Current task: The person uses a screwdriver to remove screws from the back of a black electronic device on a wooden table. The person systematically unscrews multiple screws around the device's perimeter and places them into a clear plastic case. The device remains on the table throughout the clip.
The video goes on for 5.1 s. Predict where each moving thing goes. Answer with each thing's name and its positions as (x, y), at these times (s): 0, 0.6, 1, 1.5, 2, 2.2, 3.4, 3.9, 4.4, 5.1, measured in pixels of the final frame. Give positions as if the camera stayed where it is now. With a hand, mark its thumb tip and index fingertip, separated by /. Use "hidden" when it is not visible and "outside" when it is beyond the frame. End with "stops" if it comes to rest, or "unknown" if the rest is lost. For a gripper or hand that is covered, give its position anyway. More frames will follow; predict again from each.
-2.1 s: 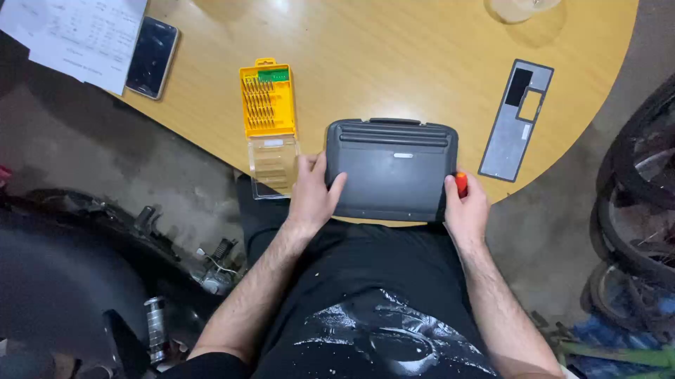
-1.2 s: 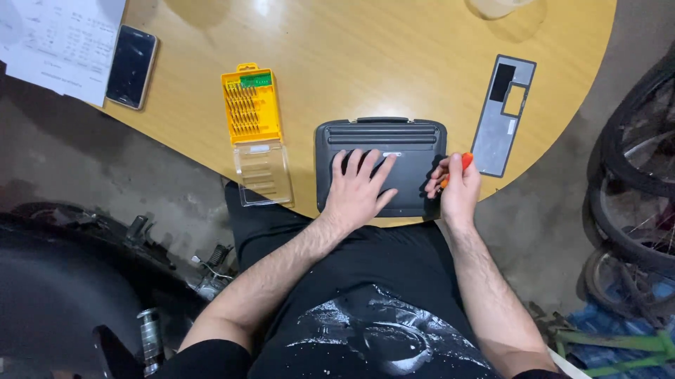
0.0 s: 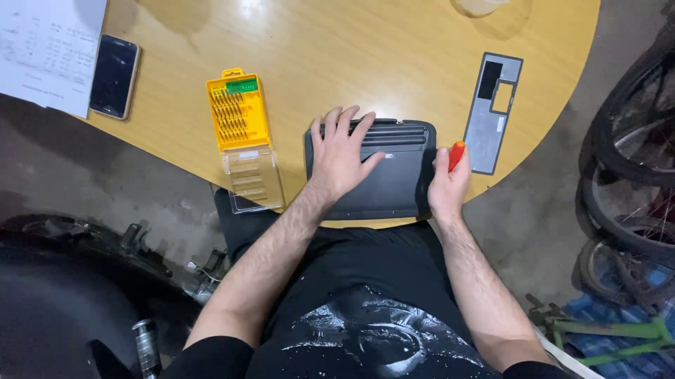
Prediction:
orange-handled screwdriver: (456, 157) (450, 159) (452, 165) (417, 181) (408, 184) (407, 184) (435, 191) (493, 147) (486, 137) (494, 141)
black laptop battery: (384, 135) (384, 135) (384, 135) (384, 135) (384, 135) (397, 138) (415, 150) (495, 113) (502, 96) (500, 99)
left hand: (381, 155)/(372, 116) (390, 157)/(375, 107) (391, 155)/(383, 108) (388, 155)/(387, 114) (388, 155)/(387, 115) (389, 156)/(390, 120) (402, 149)/(404, 151) (428, 196)/(433, 159) (400, 217)/(406, 214) (389, 214)/(395, 208)
right hand: (447, 152)/(443, 157) (435, 153)/(438, 160) (453, 157)/(440, 164) (404, 167)/(412, 173) (400, 169)/(405, 175) (400, 169)/(405, 175) (406, 180)/(427, 175) (465, 135)/(494, 141) (461, 132)/(496, 129) (468, 143)/(506, 131)

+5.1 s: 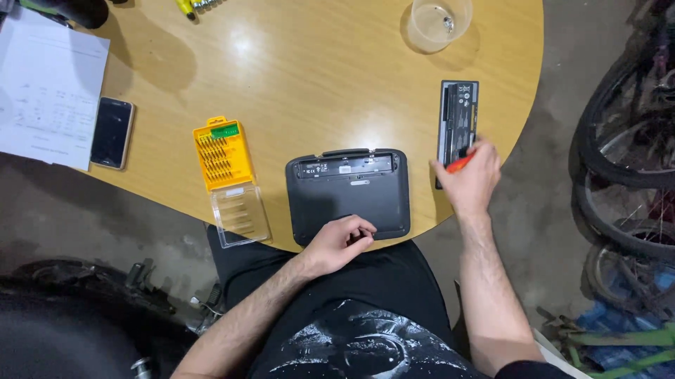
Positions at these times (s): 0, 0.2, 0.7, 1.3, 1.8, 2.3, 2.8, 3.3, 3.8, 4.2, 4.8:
orange-handled screwdriver: (461, 163) (459, 189) (464, 190) (485, 171) (428, 205) (422, 164) (411, 162) (405, 163) (406, 159) (410, 155) (408, 162)
black laptop battery: (459, 123) (459, 123) (460, 128) (470, 107) stops
grey cover panel with cutout: (456, 133) (457, 136) (459, 135) (471, 113) stops
left hand: (368, 240)/(374, 233) (368, 240)/(373, 234) (366, 239)/(372, 232) (367, 236)/(369, 238) (378, 232)/(367, 191) (388, 224)/(379, 176) (387, 223)/(379, 175) (387, 224)/(378, 176) (388, 223)/(378, 176) (388, 223)/(380, 175) (387, 227)/(379, 182)
right hand: (439, 167)/(470, 154) (433, 184)/(467, 172) (439, 183)/(469, 184) (460, 167)/(489, 163) (419, 190)/(401, 188) (411, 163)/(433, 151) (406, 163)/(417, 151) (404, 164)/(406, 154) (410, 158)/(413, 142) (419, 154)/(424, 138) (411, 162)/(420, 150)

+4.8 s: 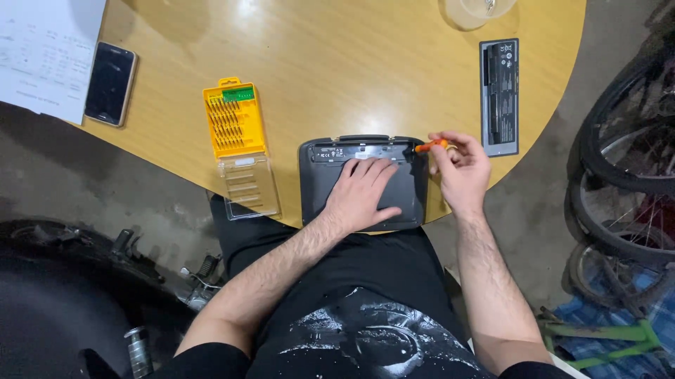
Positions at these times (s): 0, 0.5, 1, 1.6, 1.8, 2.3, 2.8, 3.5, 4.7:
orange-handled screwdriver: (429, 146) (426, 154) (424, 149) (428, 150) (432, 154) (422, 161) (413, 164) (407, 164) (416, 153)
left hand: (398, 211)/(396, 165) (416, 159)/(416, 149) (419, 157)/(418, 149) (416, 164)/(419, 147) (408, 161)/(411, 137) (401, 177)/(396, 158) (379, 172)/(379, 169) (240, 173)/(235, 174) (381, 177)/(369, 144)
right hand: (433, 146)/(443, 134) (425, 152)/(426, 144) (430, 148)/(431, 140) (429, 150)/(426, 135) (426, 151)/(432, 141) (439, 155)/(436, 146) (426, 155)/(424, 146) (418, 155)/(418, 145) (410, 148)/(421, 147)

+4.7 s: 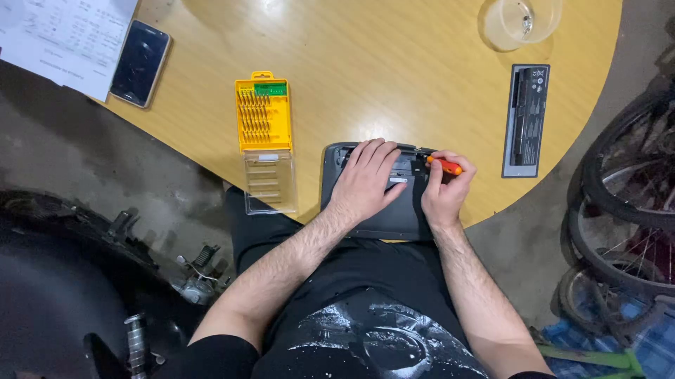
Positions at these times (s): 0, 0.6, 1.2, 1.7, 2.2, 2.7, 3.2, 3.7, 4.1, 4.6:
left hand: (405, 184)/(398, 150) (404, 183)/(398, 150) (405, 183)/(400, 149) (404, 182)/(399, 149) (405, 183)/(399, 149) (425, 167)/(428, 141) (425, 159)/(431, 153) (426, 161)/(425, 154) (429, 166)/(424, 155) (431, 167)/(433, 150)
right hand: (437, 159)/(449, 158) (422, 158)/(439, 154) (432, 159)/(437, 153) (444, 158)/(450, 149) (440, 165)/(442, 162) (432, 156)/(434, 152) (434, 156)/(446, 147) (440, 156)/(432, 145) (431, 160)/(429, 154) (428, 162)/(435, 158)

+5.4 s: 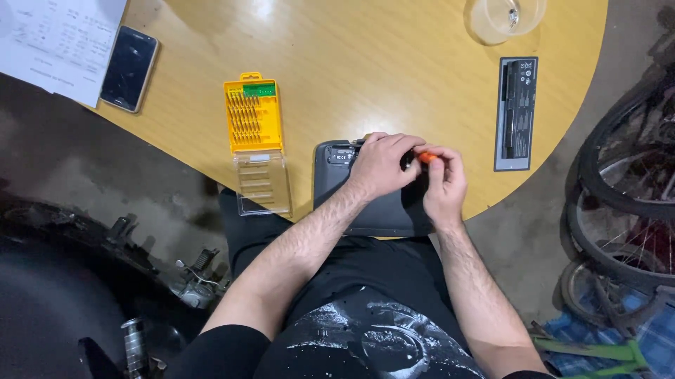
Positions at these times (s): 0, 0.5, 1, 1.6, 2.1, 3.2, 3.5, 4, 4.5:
orange-handled screwdriver: (425, 158) (439, 161) (449, 160) (442, 166) (441, 166) (403, 165) (402, 165) (396, 159) (391, 150)
left hand: (419, 161)/(423, 146) (416, 165)/(418, 138) (418, 162)/(417, 143) (376, 164)/(373, 163) (251, 166)/(246, 167) (382, 169)/(367, 139) stops
right hand: (434, 157)/(428, 152) (439, 154)/(440, 154) (471, 154)/(462, 156) (460, 154)/(455, 158) (456, 155)/(453, 158) (394, 157)/(399, 160) (395, 158)/(399, 160) (391, 159)/(392, 152) (388, 151)/(387, 141)

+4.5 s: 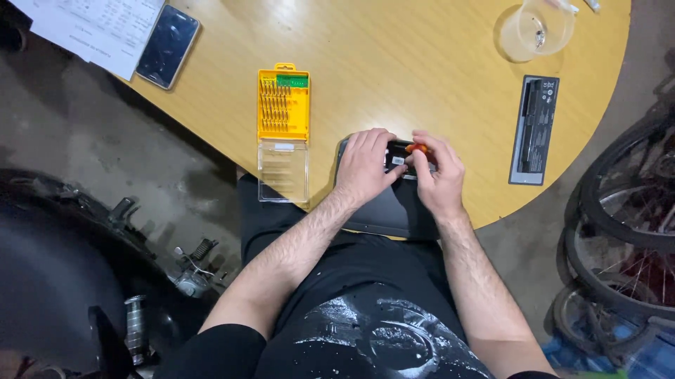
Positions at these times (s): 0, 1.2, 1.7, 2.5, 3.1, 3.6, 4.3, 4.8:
orange-handled screwdriver: (417, 148) (422, 156) (421, 152) (432, 152) (439, 158) (440, 164) (423, 156) (396, 156)
left hand: (403, 169)/(393, 137) (419, 164)/(415, 150) (419, 159)/(420, 142) (412, 163)/(414, 130) (406, 156)/(401, 154) (296, 155)/(292, 155) (365, 165)/(357, 144) (369, 156)/(369, 126)
right hand: (414, 150)/(414, 140) (418, 155)/(420, 149) (421, 154)/(419, 142) (433, 154)/(436, 141) (459, 157)/(455, 147) (460, 157)/(453, 152) (434, 148)/(433, 150) (387, 152)/(397, 149)

